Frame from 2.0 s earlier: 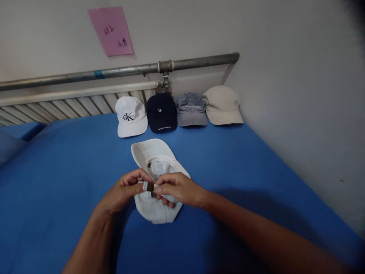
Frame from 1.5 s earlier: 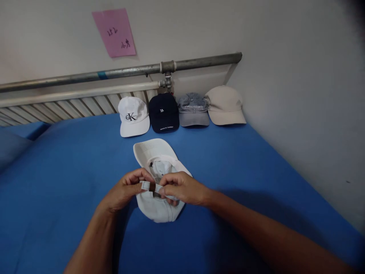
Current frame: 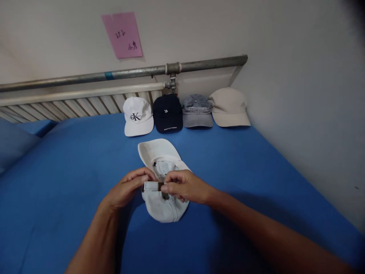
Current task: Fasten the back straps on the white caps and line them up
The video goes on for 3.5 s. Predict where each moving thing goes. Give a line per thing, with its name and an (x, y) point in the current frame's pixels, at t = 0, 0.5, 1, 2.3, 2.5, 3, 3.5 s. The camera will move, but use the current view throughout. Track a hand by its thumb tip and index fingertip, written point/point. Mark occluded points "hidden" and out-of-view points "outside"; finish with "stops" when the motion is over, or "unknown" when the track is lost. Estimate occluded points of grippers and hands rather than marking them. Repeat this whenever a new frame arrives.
left hand: (150, 176)/(154, 181) (159, 195)/(161, 191) (159, 197)/(159, 194) (160, 203)/(162, 187) (159, 202)/(162, 186) (158, 193)/(161, 190) (145, 197)/(149, 190)
right hand: (160, 188)/(167, 192) (161, 191)/(166, 195) (161, 194)/(166, 199) (162, 194)/(164, 199) (163, 192)/(169, 199) (164, 193)/(169, 199) (191, 155)/(187, 157)

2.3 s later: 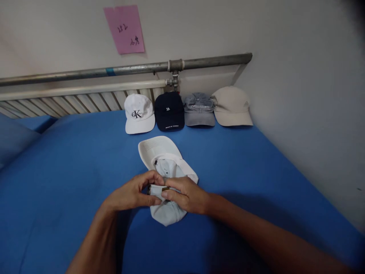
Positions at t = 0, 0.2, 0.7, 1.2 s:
left hand: (161, 201)/(163, 186) (160, 201)/(163, 185) (159, 192)/(162, 188) (147, 195)/(150, 188)
right hand: (163, 192)/(165, 197) (165, 190)/(170, 197) (165, 191)/(170, 197) (193, 153)/(189, 156)

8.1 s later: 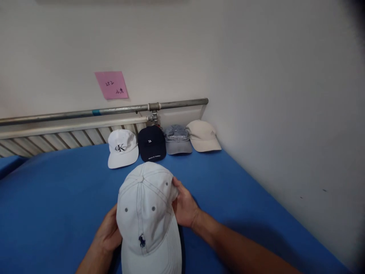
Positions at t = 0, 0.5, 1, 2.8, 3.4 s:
white cap with navy polo logo: (149, 219) (150, 219) (151, 220) (170, 213) (71, 212)
left hand: (132, 200)/(139, 196) (129, 198)/(136, 193) (128, 196)/(131, 192) (154, 259)/(155, 236) outside/(23, 253)
right hand: (172, 177)/(155, 187) (174, 175)/(159, 179) (172, 177)/(162, 179) unknown

